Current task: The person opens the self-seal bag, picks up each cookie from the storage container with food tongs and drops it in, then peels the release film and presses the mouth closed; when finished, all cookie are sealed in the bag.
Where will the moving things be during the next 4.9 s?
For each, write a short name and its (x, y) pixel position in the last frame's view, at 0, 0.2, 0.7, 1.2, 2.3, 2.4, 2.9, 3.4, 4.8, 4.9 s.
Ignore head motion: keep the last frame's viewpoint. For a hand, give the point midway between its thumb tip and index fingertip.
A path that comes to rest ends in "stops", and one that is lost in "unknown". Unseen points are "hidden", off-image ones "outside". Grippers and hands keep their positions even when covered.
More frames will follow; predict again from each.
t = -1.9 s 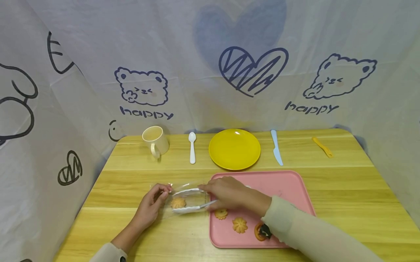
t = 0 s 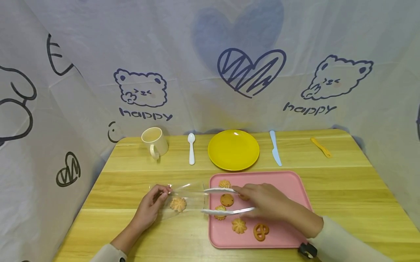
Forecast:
white food tongs: (235, 201) (240, 203) (253, 209) (268, 219) (293, 232) (293, 231) (293, 230) (292, 228) (275, 204) (271, 203)
pretzel-shaped cookie: (261, 231) (261, 231) (261, 231) (261, 231) (258, 229) (258, 228) (257, 226) (257, 224) (242, 203) (238, 201)
right hand: (232, 199) (238, 201) (249, 205) (264, 215) (287, 228) (287, 227) (288, 226) (288, 225) (271, 202) (267, 200)

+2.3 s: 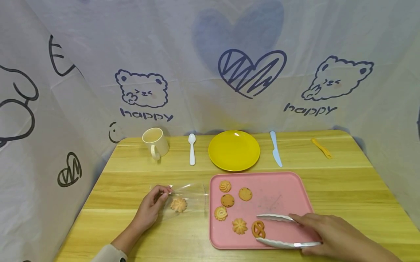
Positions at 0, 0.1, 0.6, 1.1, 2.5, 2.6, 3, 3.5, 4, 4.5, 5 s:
white food tongs: (293, 232) (293, 231) (293, 230) (293, 228) (276, 204) (272, 203) (255, 195) (237, 192) (226, 192) (218, 197) (218, 197)
pretzel-shaped cookie: (259, 229) (259, 229) (258, 226) (258, 224) (242, 203) (239, 201) (224, 195) (208, 193) (198, 195) (190, 199) (191, 200)
right hand: (288, 228) (287, 228) (289, 227) (288, 225) (271, 202) (267, 200) (252, 193) (236, 190) (223, 191) (217, 195) (218, 196)

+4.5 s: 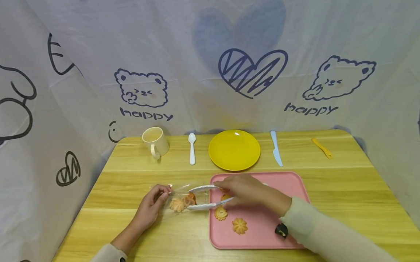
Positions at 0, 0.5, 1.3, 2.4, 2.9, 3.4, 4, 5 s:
white food tongs: (218, 196) (218, 197) (220, 196) (250, 194) (267, 198) (273, 200) (274, 198) (264, 196)
round flat cookie: (245, 194) (245, 194) (245, 194) (245, 194) (245, 194) (245, 194) (245, 194) (235, 195)
right hand: (217, 195) (218, 196) (221, 196) (248, 191) (263, 196) (269, 198) (269, 196) (260, 194)

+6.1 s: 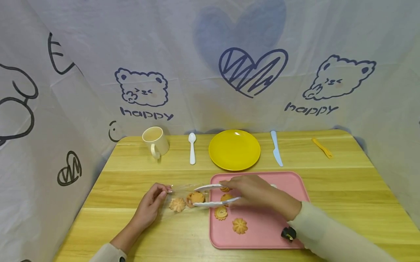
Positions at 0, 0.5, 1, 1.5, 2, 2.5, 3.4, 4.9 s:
white food tongs: (224, 195) (217, 198) (217, 198) (227, 194) (240, 187) (247, 185) (248, 184) (226, 191)
swirl cookie: (225, 188) (225, 188) (225, 188) (225, 188) (225, 188) (225, 188) (226, 184) (203, 194)
right hand: (222, 192) (216, 194) (217, 194) (224, 193) (236, 185) (243, 182) (244, 182) (222, 190)

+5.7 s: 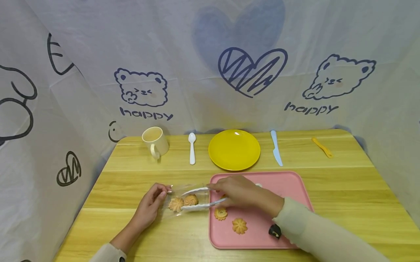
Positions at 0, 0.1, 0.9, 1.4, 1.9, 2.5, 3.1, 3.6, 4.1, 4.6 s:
white food tongs: (211, 197) (210, 197) (220, 196) (235, 196) (247, 197) (254, 198) (257, 196) (257, 195) (235, 191) (218, 192)
round flat cookie: (227, 200) (227, 200) (227, 200) (227, 200) (227, 200) (227, 200) (229, 196) (229, 195) (209, 194) (193, 195)
right hand: (209, 194) (209, 193) (219, 192) (232, 192) (243, 194) (250, 194) (253, 193) (252, 192) (233, 189) (217, 193)

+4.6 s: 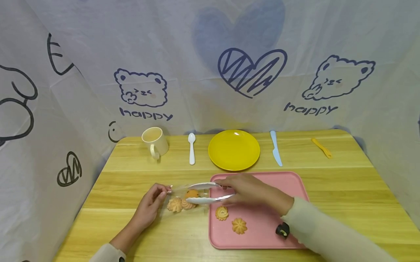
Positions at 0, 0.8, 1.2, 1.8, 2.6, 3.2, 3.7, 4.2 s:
white food tongs: (217, 192) (209, 194) (212, 195) (225, 196) (248, 204) (263, 219) (269, 224) (269, 226)
right hand: (217, 193) (209, 192) (212, 192) (224, 193) (245, 201) (259, 215) (263, 219) (264, 220)

